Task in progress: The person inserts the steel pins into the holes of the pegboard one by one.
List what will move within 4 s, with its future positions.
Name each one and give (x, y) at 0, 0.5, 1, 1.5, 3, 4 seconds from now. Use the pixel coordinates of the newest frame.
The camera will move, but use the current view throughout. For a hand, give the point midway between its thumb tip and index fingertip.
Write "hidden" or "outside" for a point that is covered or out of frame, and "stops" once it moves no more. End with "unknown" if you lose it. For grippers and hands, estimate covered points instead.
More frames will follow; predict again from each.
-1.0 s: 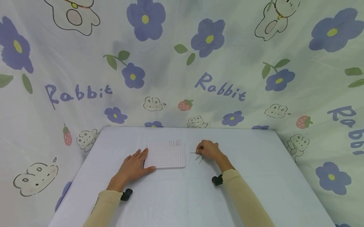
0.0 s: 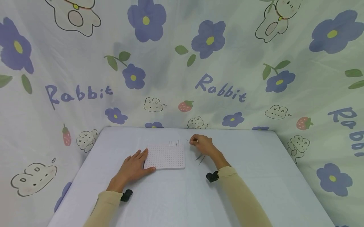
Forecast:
thin steel pin: (190, 146) (184, 144) stops
right hand: (185, 144) (179, 141) (176, 144) (176, 145) (192, 153) (192, 156)

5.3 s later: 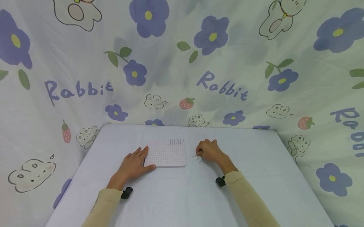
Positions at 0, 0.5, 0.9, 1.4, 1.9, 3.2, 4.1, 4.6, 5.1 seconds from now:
thin steel pin: (195, 156) (195, 155) (195, 154) (189, 147) (186, 143) (183, 143) stops
right hand: (192, 156) (192, 156) (191, 153) (184, 146) (181, 144) (177, 145) (193, 155) stops

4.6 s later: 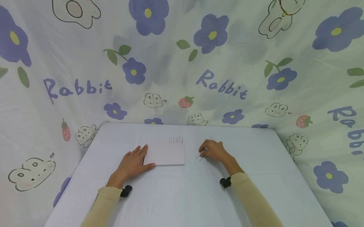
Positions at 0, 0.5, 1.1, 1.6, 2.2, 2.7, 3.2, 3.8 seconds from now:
thin steel pin: (198, 156) (198, 156) (197, 155) (197, 155) (197, 154) (194, 151) (190, 145) (183, 144)
right hand: (194, 155) (194, 155) (193, 155) (194, 156) (194, 154) (188, 149) (184, 145) (177, 144)

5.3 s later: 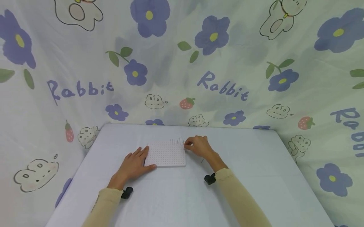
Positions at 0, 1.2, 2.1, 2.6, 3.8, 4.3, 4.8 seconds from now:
thin steel pin: (202, 160) (202, 160) (202, 160) (201, 161) (192, 148) (186, 147) (184, 147)
right hand: (179, 147) (197, 158) (197, 161) (197, 161) (187, 149) (181, 145) (178, 147)

